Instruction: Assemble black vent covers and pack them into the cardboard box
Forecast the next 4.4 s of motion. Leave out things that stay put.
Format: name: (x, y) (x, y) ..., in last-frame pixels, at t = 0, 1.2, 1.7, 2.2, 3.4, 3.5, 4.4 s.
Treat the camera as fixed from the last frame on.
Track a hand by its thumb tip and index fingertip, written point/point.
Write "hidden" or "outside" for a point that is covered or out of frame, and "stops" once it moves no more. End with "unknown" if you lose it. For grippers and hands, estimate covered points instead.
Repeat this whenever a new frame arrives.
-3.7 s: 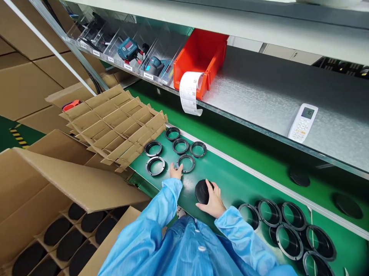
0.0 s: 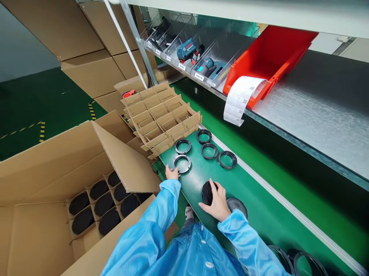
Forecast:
round black vent cover: (208, 193) (210, 183) (225, 193) stops
round black vent cover: outside outside outside (357, 220) (218, 206) (217, 194) (233, 172)
black plastic mounting ring: (227, 159) (227, 159) (227, 159) (227, 159) (227, 159) (227, 159) (228, 170)
left hand: (178, 164)/(171, 165) (205, 184)/(200, 177) unknown
right hand: (202, 204)/(211, 180) (219, 185)/(224, 174) unknown

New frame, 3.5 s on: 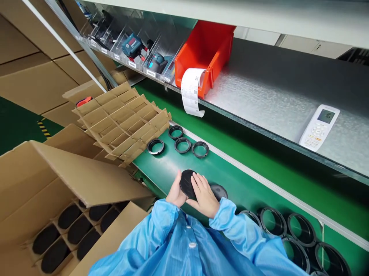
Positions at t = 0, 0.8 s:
round black vent cover: (189, 184) (206, 162)
black plastic mounting ring: (200, 150) (202, 160)
left hand: (180, 170)/(193, 171) (202, 162)/(198, 159)
right hand: (187, 200)/(190, 176) (204, 171)/(209, 152)

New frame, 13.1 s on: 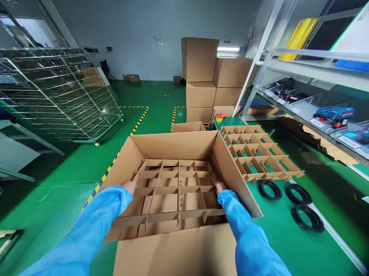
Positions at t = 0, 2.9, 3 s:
round black vent cover: hidden (212, 225) (206, 201)
round black vent cover: hidden (182, 191) (184, 182)
cardboard divider grid: (172, 195) (181, 196) (181, 196)
left hand: (131, 193)/(136, 182) (190, 200)/(182, 182) (189, 188)/(183, 173)
right hand: (212, 186)/(214, 186) (206, 216)/(207, 203) (204, 206)/(210, 192)

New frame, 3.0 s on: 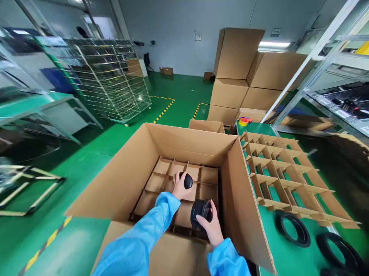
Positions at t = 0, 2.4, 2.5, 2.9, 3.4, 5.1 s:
round black vent cover: (186, 181) (198, 173) stops
left hand: (190, 189)/(188, 171) outside unknown

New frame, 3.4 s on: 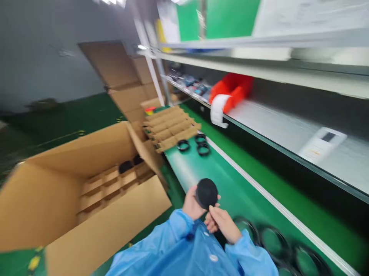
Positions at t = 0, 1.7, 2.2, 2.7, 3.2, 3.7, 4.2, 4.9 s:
round black vent cover: (206, 193) (239, 219) (236, 202) (227, 187) (220, 175) stops
round black vent cover: hidden outside outside outside (264, 204) (254, 220) (263, 233) (268, 240)
left hand: (198, 188)/(211, 189) (237, 209)/(234, 212) (237, 215)/(238, 208) unknown
right hand: (211, 208)/(208, 221) (232, 230)/(244, 207) (252, 203)/(254, 195) outside (262, 210)/(252, 211) (265, 220)/(253, 209) (284, 230)/(256, 220) (251, 251)/(270, 223)

